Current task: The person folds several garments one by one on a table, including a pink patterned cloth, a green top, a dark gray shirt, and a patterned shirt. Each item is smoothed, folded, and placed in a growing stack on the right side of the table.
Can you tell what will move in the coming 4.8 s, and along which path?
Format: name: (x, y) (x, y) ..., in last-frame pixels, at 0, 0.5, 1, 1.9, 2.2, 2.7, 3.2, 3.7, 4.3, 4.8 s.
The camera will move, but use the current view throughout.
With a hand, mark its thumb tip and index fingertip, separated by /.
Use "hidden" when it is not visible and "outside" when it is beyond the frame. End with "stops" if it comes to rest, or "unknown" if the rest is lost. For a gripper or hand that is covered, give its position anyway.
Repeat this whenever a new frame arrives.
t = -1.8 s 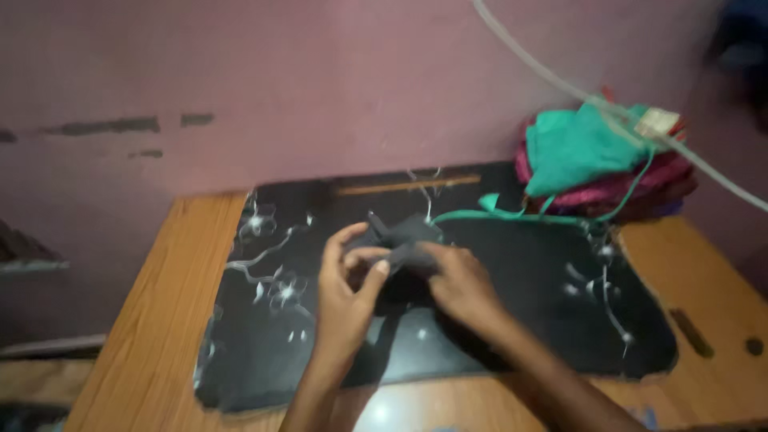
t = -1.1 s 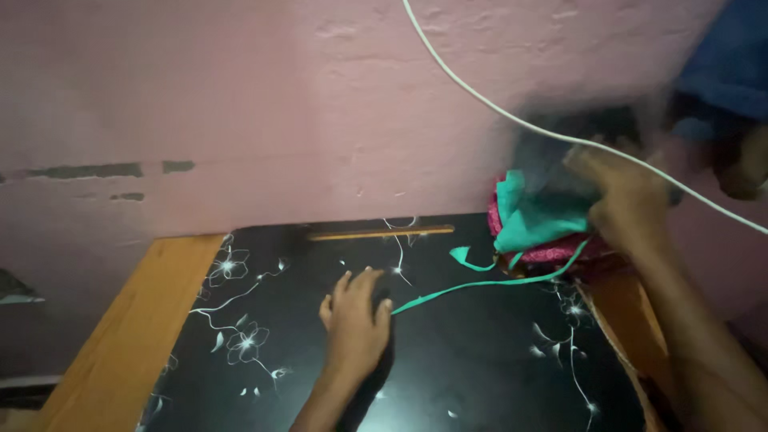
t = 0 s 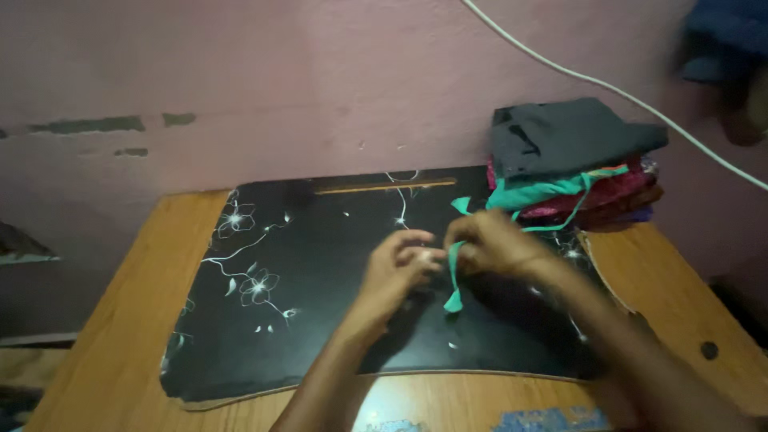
black and olive leaf-print garment: hidden hidden hidden hidden outside outside outside outside hidden (281, 280)
left hand: (423, 257)/(427, 247) (327, 290)/(315, 261) (300, 311)/(287, 279) outside outside outside outside unknown
right hand: (451, 254)/(447, 246) (506, 187)/(505, 171) (311, 320)/(313, 275) (227, 345)/(217, 307) (230, 345)/(220, 306) (235, 341)/(225, 304) (239, 337)/(228, 301) (247, 334)/(236, 300) (254, 337)/(237, 301) (317, 302)/(318, 286)

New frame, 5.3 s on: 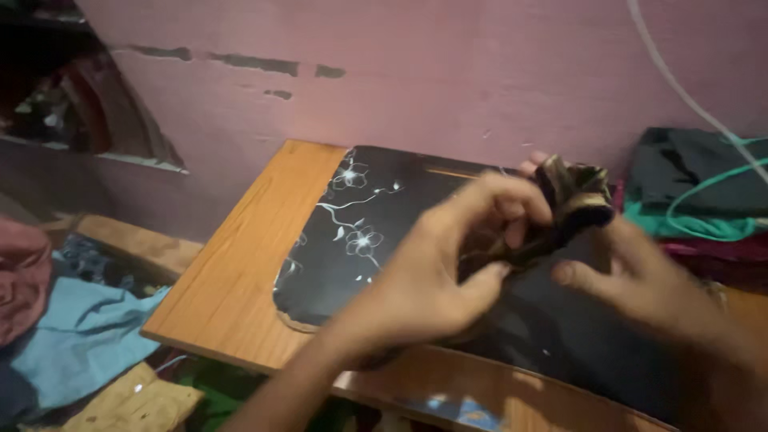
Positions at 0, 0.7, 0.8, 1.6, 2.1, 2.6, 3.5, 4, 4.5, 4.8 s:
black and olive leaf-print garment: (558, 214) (479, 273) (479, 263) (624, 273) (746, 318) (739, 317) stops
left hand: (492, 271)/(529, 218) (462, 313)/(471, 296) (456, 296)/(462, 275) (447, 263)/(446, 245) (455, 283)/(452, 251) (438, 296)/(437, 259) outside outside outside (172, 243)/(172, 231)
right hand: (548, 272)/(544, 225) (514, 316)/(499, 293) (512, 302)/(505, 272) (657, 329)/(656, 316) (724, 390)/(701, 315) (493, 323)/(499, 273) (252, 289)/(244, 258) (258, 283)/(250, 252) (254, 283)/(248, 252) (248, 293)/(247, 239)

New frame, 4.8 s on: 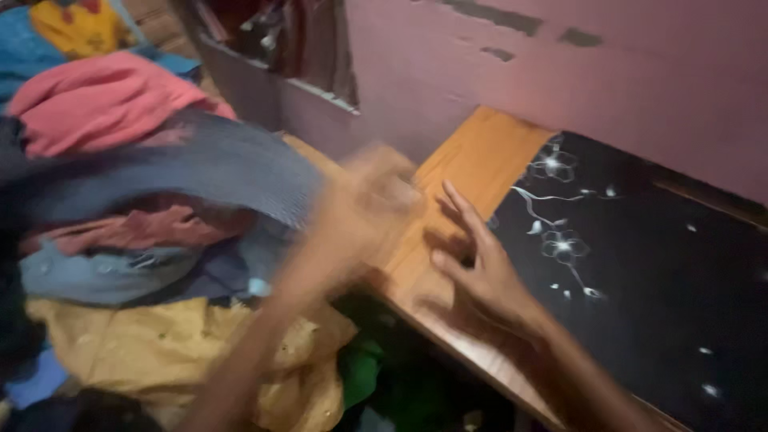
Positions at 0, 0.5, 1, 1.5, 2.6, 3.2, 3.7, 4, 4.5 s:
navy zigzag-patterned blouse: (192, 174) (560, 267) (727, 282) (716, 274) (659, 279) (665, 268) (671, 279) (698, 289) (653, 292)
left hand: (398, 198)/(400, 185) (541, 294)/(557, 259) (570, 183)/(592, 152) (634, 299)/(667, 244) (519, 230)/(526, 232) outside outside (760, 337)/(752, 315) (732, 295)/(766, 288)
right hand: (427, 267)/(437, 210) outside outside outside outside outside outside outside (765, 333)/outside

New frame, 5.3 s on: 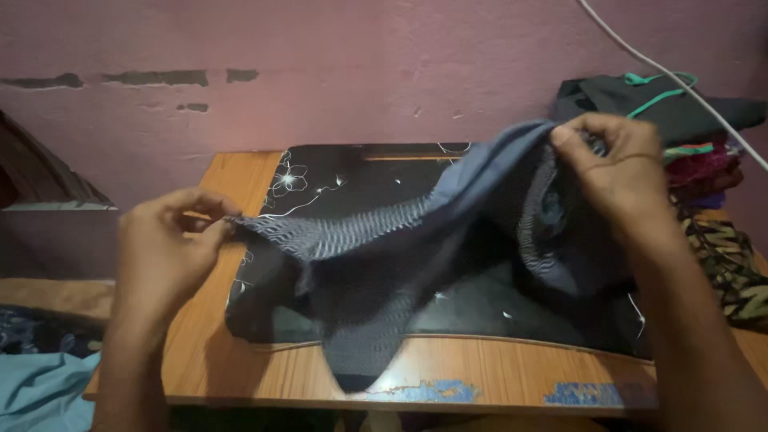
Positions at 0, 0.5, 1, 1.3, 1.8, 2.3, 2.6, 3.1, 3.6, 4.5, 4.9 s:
navy zigzag-patterned blouse: (420, 246) (397, 216) (401, 254) (398, 234) (387, 213) (362, 192) (360, 195) (389, 192) (391, 194) (382, 193) (382, 187)
left hand: (229, 221)/(233, 208) (208, 135)/(220, 136) (397, 271)/(379, 233) (387, 237)/(375, 203) (392, 207)/(397, 184) (325, 165)/(317, 168) (334, 191)/(322, 186) (387, 218)/(406, 199) (361, 185)/(354, 183) (289, 163)/(283, 167) (251, 55)/(250, 47)
right hand: (553, 129)/(551, 135) (562, 147)/(553, 155) (506, 208)/(515, 225) (481, 213)/(495, 223) (422, 192)/(434, 191) (413, 184)/(423, 181) (415, 182)/(428, 181) (404, 183)/(408, 176) (405, 193)/(418, 189) (445, 184)/(444, 161) (483, 66)/(499, 57)

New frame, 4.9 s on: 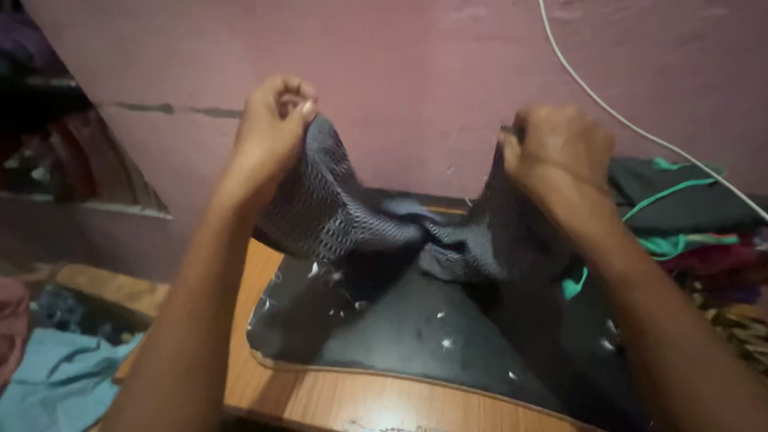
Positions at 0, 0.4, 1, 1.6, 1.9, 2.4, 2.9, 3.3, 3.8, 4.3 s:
navy zigzag-patterned blouse: (402, 228) (423, 230) (429, 217) (455, 239) (480, 180) (455, 248) (407, 291) (404, 318) (404, 328) (402, 327)
left hand: (312, 109)/(312, 103) (429, 78)/(431, 69) (423, 83)/(434, 30) (428, 93)/outside (416, 140)/(397, 119) (376, 112)/(378, 116) (297, 236)/(318, 227) (393, 306)/(400, 274) (406, 287)/(415, 271) (389, 277)/(401, 261)
right hand: (504, 138)/(519, 131) (450, 83)/(461, 88) (448, 98)/(450, 18) (458, 92)/(459, 62) (522, 33)/(522, 17) (530, 94)/(529, 88) (430, 340)/(410, 316) (468, 330)/(473, 293) (468, 335)/(478, 310) (470, 333)/(469, 300)

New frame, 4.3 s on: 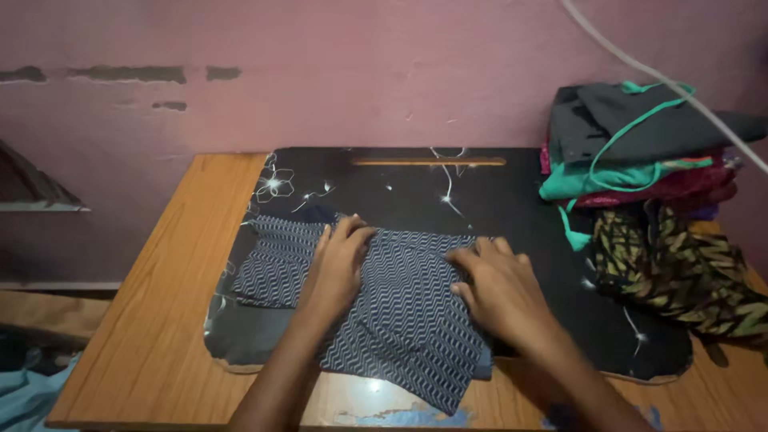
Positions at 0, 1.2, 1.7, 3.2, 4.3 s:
navy zigzag-patterned blouse: (384, 298) (387, 288) (398, 167) (402, 244) (393, 249)
left hand: (361, 248)/(372, 229) (361, 246)/(363, 221) (293, 178)/(298, 153) (394, 256)/(382, 220) (353, 265)/(333, 227)
right hand: (454, 291)/(448, 258) (467, 254)/(474, 234) (515, 142)/(505, 127) (471, 203)/(482, 191) (453, 217)/(466, 177)

